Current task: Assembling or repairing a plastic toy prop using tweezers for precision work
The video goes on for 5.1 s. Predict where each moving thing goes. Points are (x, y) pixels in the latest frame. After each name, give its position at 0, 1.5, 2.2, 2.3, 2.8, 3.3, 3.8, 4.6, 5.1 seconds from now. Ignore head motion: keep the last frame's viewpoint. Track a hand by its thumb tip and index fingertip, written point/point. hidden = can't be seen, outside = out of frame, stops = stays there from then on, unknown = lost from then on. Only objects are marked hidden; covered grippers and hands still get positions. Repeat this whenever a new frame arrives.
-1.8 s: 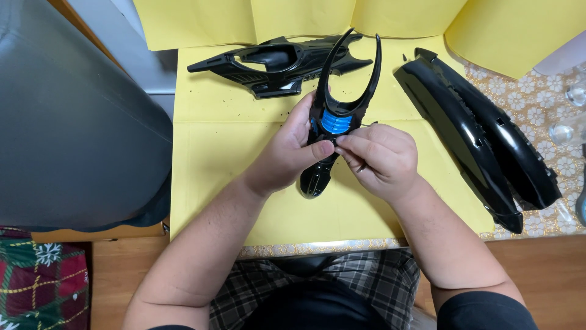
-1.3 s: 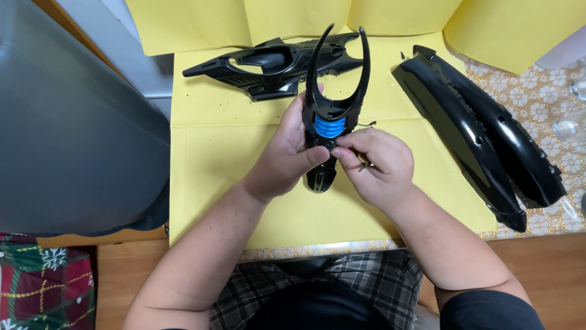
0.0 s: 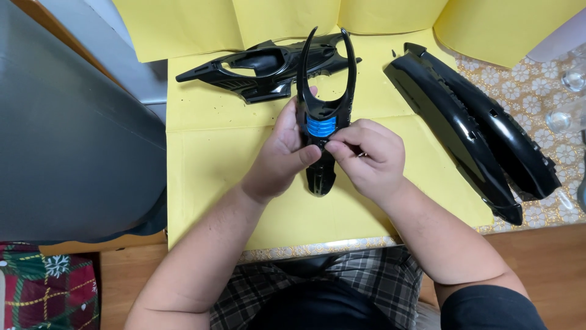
black two-pronged toy body with blue insert: (321, 136) (315, 135) (314, 134) (315, 135) (315, 134) (313, 134) (306, 124) (309, 120) (322, 117)
left hand: (324, 149)/(312, 88) (301, 139)/(310, 82) (304, 138)/(312, 82) (304, 138)/(312, 81) (305, 135)/(309, 82) (300, 133)/(309, 83) (285, 122)/(306, 92) (298, 109)/(300, 83) (311, 122)/(310, 87)
right hand: (330, 138)/(330, 141) (320, 152)/(313, 150) (323, 152)/(312, 149) (323, 151)/(310, 147) (321, 149)/(312, 144) (319, 151)/(311, 147) (328, 150)/(323, 149) (323, 148)/(321, 140) (329, 130)/(338, 122)

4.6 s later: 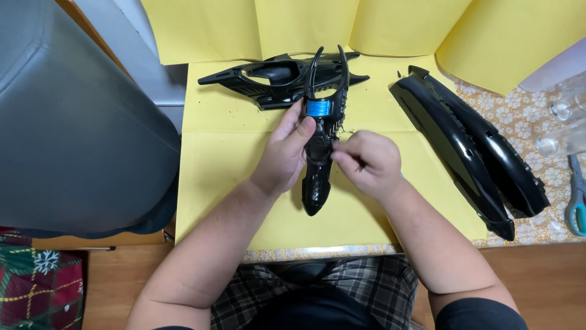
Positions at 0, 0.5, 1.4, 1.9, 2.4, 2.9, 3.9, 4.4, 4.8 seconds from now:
black two-pronged toy body with blue insert: (320, 128) (333, 127) (327, 135) (319, 126) (299, 110) (306, 123) (308, 133) (312, 135) (314, 135)
left hand: (313, 118)/(314, 94) (322, 131)/(323, 98) (324, 132)/(333, 111) (306, 120)/(319, 110) (272, 100)/(306, 97) (278, 104)/(321, 114) (288, 109)/(340, 117) (294, 113)/(338, 118) (294, 114)/(336, 125)
right hand: (334, 155)/(332, 147) (337, 140)/(346, 133) (340, 138)/(337, 147) (360, 123)/(361, 127) (367, 118)/(373, 109) (422, 104)/(383, 118) (386, 133)/(374, 131) (383, 126)/(371, 127) (380, 130)/(371, 129)

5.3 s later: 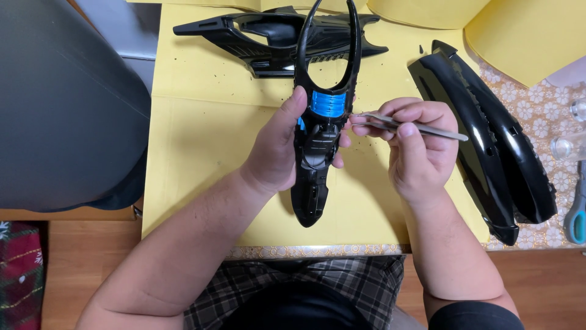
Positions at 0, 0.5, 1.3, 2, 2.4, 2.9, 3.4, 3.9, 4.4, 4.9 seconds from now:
metal tweezers: (411, 126) (419, 138) (418, 132) (414, 136) (412, 136) (411, 137) (414, 133) (415, 134) (412, 126) (413, 127)
right hand: (406, 124)/(403, 117) (396, 135)/(409, 129) (392, 129)/(404, 125) (390, 129)/(402, 127) (388, 130)/(402, 127) (388, 130)/(399, 128) (390, 127)/(403, 124) (390, 128)/(401, 126) (391, 121)/(399, 121) (388, 125)/(397, 124)

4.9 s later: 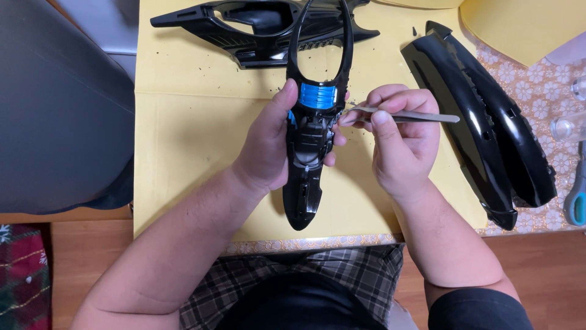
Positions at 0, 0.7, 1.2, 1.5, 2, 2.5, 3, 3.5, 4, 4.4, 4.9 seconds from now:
left hand: (295, 81)/(345, 98) (296, 82)/(343, 101) (299, 84)/(343, 110) (304, 86)/(350, 109) (305, 87)/(348, 112) (299, 86)/(345, 106) (300, 86)/(343, 109) (299, 85)/(345, 108) (303, 88)/(346, 112) (304, 89)/(351, 112) (307, 90)/(354, 112)

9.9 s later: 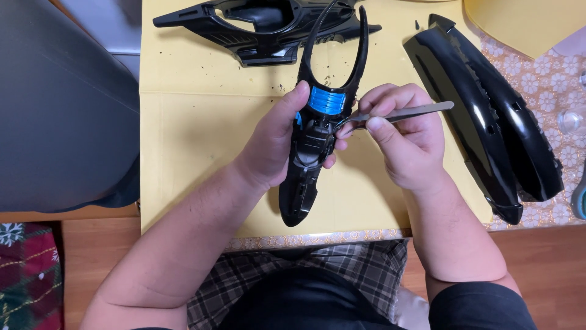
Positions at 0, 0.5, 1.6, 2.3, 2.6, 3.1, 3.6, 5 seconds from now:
metal tweezers: (399, 113) (397, 114) (391, 120) (401, 117) (398, 119) (394, 122) (401, 122) (387, 132)
right hand: (373, 122)/(378, 115) (368, 123)/(374, 118) (362, 129)/(367, 124) (374, 124)/(379, 120) (373, 125)/(378, 120) (363, 130)/(369, 124) (372, 128)/(378, 123) (350, 137)/(354, 137)

